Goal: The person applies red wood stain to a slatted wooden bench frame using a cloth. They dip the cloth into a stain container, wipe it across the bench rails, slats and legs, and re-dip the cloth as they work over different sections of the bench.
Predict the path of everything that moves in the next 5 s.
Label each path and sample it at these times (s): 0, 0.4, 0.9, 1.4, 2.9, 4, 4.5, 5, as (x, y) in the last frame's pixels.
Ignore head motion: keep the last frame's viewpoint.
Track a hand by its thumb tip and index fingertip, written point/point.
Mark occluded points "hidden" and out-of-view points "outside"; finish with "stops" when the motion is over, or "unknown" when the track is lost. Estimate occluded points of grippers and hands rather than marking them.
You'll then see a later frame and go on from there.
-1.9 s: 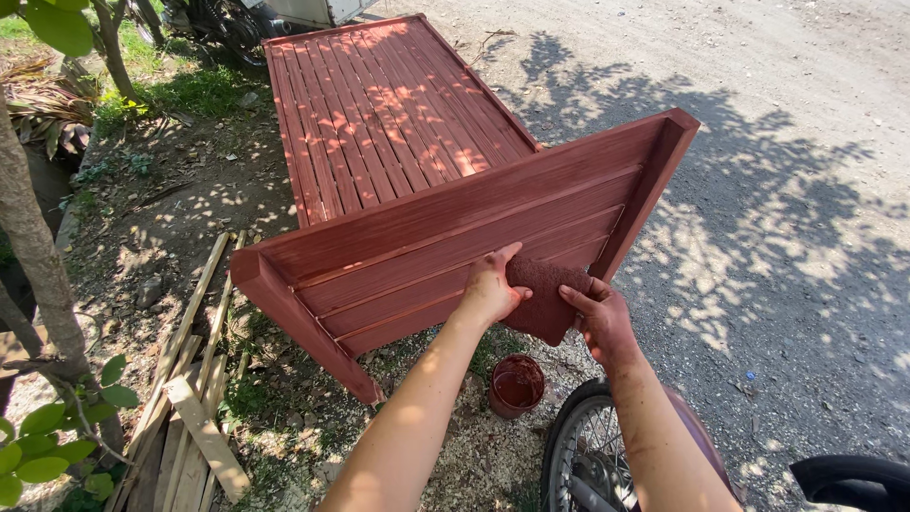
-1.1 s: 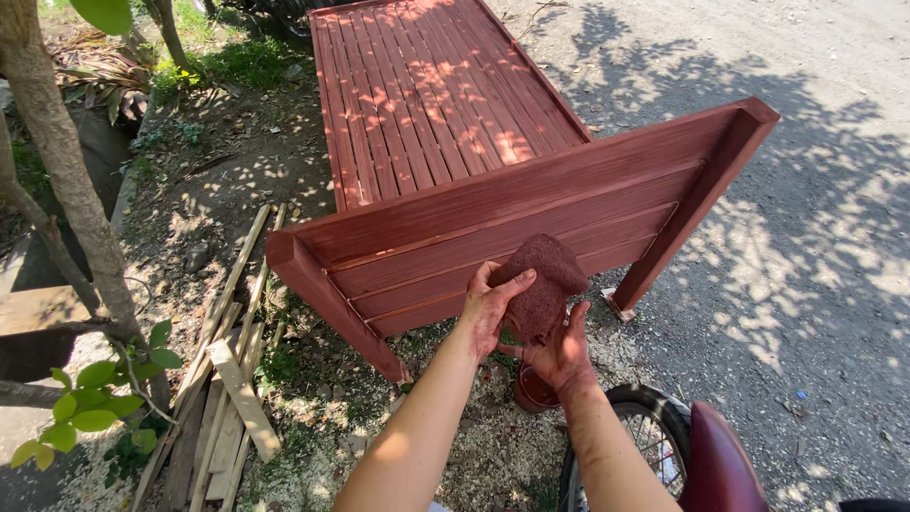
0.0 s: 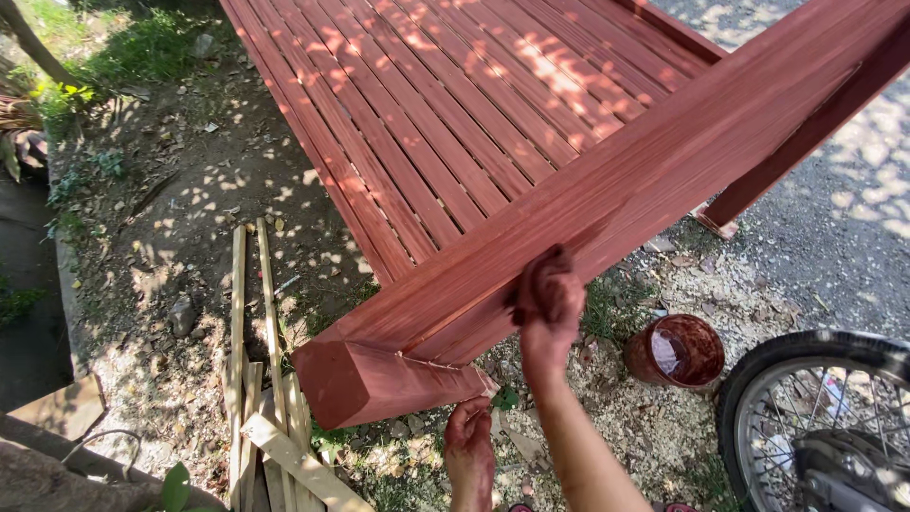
red-stained cloth rag: (540, 282) (534, 294) (450, 360) (457, 359) (454, 366) (454, 366) (564, 299) (546, 307)
left hand: (485, 417)/(483, 404) (471, 442)/(472, 426) (451, 447)/(457, 433) (461, 465)/(465, 448) (493, 419)/(499, 414) (484, 415)/(491, 413) (523, 367)/(518, 347) (498, 386)/(502, 382)
right hand: (528, 297)/(543, 303) (554, 293)/(560, 290) (460, 367)/(463, 360) (449, 364)/(445, 342) (453, 370)/(452, 356) (444, 370)/(452, 353) (576, 279)/(581, 273) (537, 296)/(540, 310)

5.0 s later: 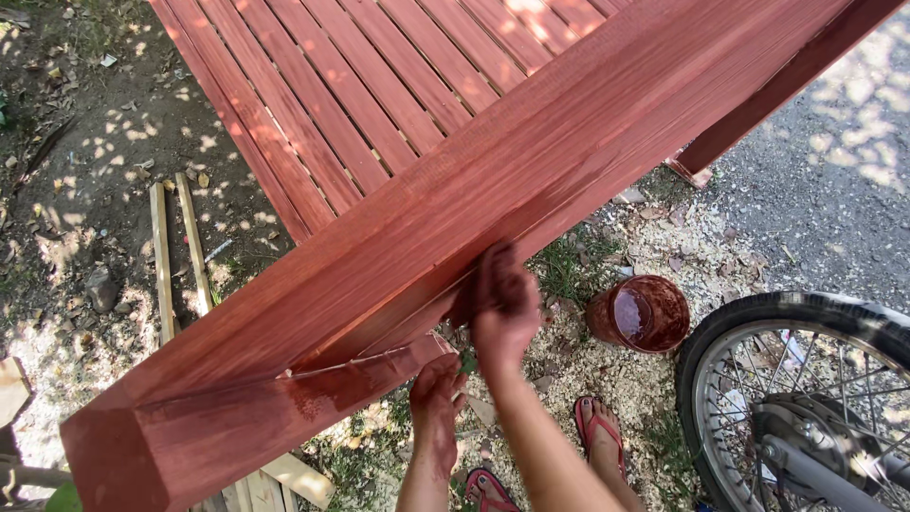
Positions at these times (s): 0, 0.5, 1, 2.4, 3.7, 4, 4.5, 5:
red-stained cloth rag: (496, 280) (474, 288) (677, 126) outside outside (850, 21) (687, 137) (792, 80)
left hand: (447, 364)/(453, 356) (451, 377)/(450, 369) (486, 341)/(488, 330) (644, 223)/(643, 213) (682, 214)/(678, 192) (679, 225)/(678, 201) (620, 224)/(626, 208) (633, 236)/(637, 225)
right hand: (485, 268)/(488, 284) (476, 284)/(472, 272) (681, 117)/(712, 78) outside outside (844, 14)/(850, 12) (681, 132)/(696, 119) (775, 79)/(800, 69)

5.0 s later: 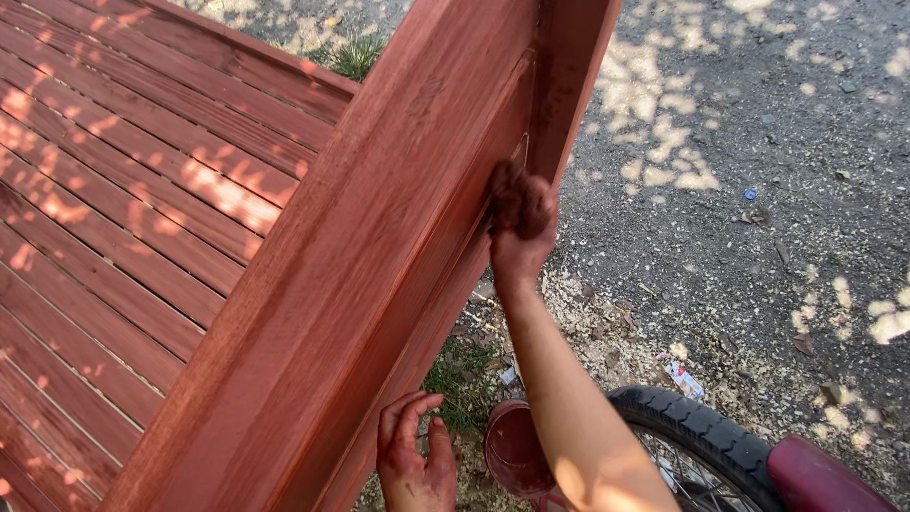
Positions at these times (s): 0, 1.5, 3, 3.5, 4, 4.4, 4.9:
red-stained cloth rag: (518, 199) (525, 204) outside (509, 213) (416, 347) outside (386, 314)
left hand: (435, 420)/(437, 402) (469, 385)/(471, 366) outside (396, 475)/(401, 454) outside outside outside
right hand: (502, 205)/(520, 186) (532, 189)/(534, 187) outside (506, 192)/(517, 185) (407, 345)/(415, 334) outside (374, 300)/(376, 294)

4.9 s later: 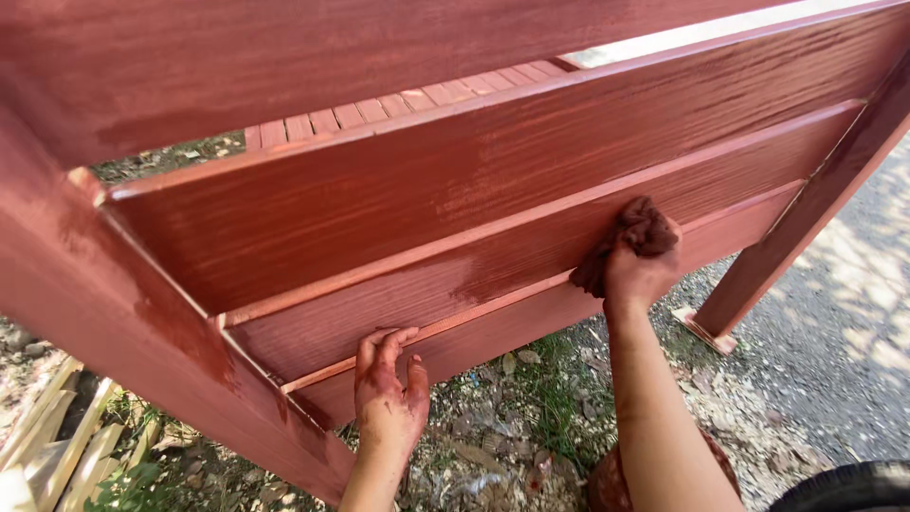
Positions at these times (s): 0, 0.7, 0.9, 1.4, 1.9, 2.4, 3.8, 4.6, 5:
red-stained cloth rag: (631, 239) (503, 239) (599, 205) (319, 192) (647, 110) (661, 100) (373, 276) (379, 270) (339, 327)
left hand: (411, 360)/(413, 332) (371, 356)/(365, 330) (381, 351)/(373, 326) (352, 345)/(349, 313) (414, 291)/(406, 266) (417, 292)/(412, 266) (285, 384)/(277, 362) (309, 400)/(302, 379) (277, 418)/(268, 395)
right hand: (632, 218)/(640, 211) (509, 250)/(513, 202) (605, 186)/(628, 172) (333, 250)/(342, 158) (649, 110)/(676, 69) (653, 87)/(684, 71) (376, 315)/(339, 314) (351, 300)/(320, 279) (316, 361)/(283, 341)

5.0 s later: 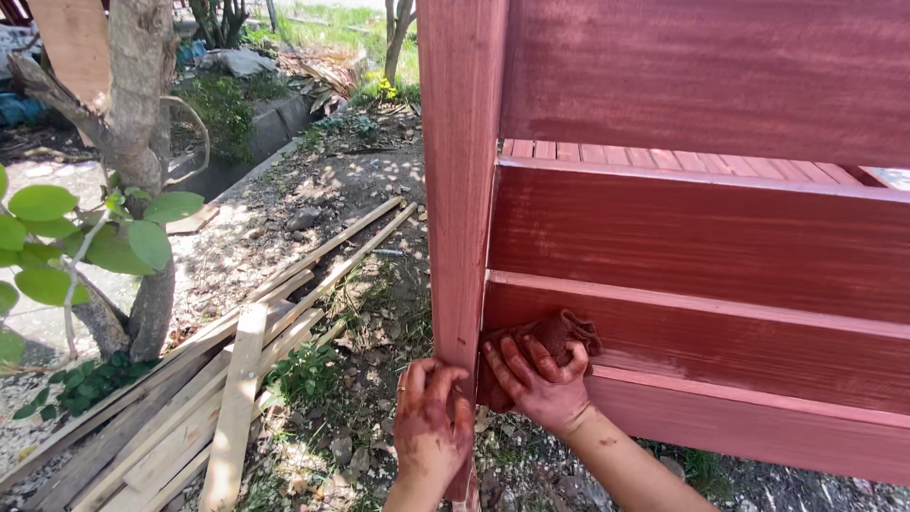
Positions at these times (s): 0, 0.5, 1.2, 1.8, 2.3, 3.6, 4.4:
red-stained cloth rag: (537, 353) (643, 373) (640, 381) (640, 365) (714, 363) outside outside
left hand: (456, 399)/(458, 376) (476, 382)/(483, 366) (496, 399)/(505, 381) (459, 413)/(466, 393) (512, 422)/(524, 405) (820, 467)/(908, 482) (826, 500)/(871, 481)
right hand: (503, 370)/(490, 340) (609, 400)/(583, 382) (623, 408)/(598, 390) (599, 353)/(689, 385) (715, 379)/(768, 330) outside outside

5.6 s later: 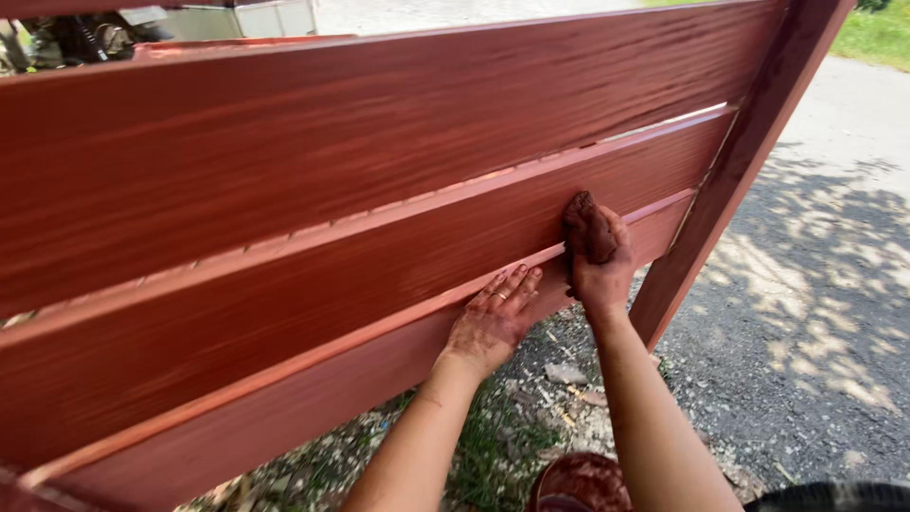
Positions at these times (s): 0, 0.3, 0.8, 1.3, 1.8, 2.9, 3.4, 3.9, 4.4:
red-stained cloth rag: (586, 235) (469, 301) (317, 363) (233, 389) (167, 415) (301, 382) (238, 429) (237, 459) (289, 437)
left hand: (501, 315)/(535, 288) (350, 440)/(381, 421) (180, 504)/(214, 448) outside/(147, 449) (169, 490)/(172, 434) (185, 481)/(159, 419) (142, 472)/(111, 408) (151, 454)/(143, 401) (155, 456)/(154, 404)
right hand: (575, 225)/(590, 210) (473, 287)/(492, 263) (321, 374)/(310, 331) (231, 411)/(248, 366) (206, 435)/(211, 400) (311, 389)/(317, 353) (226, 449)/(216, 427) (229, 456)/(247, 422) (274, 446)/(299, 417)

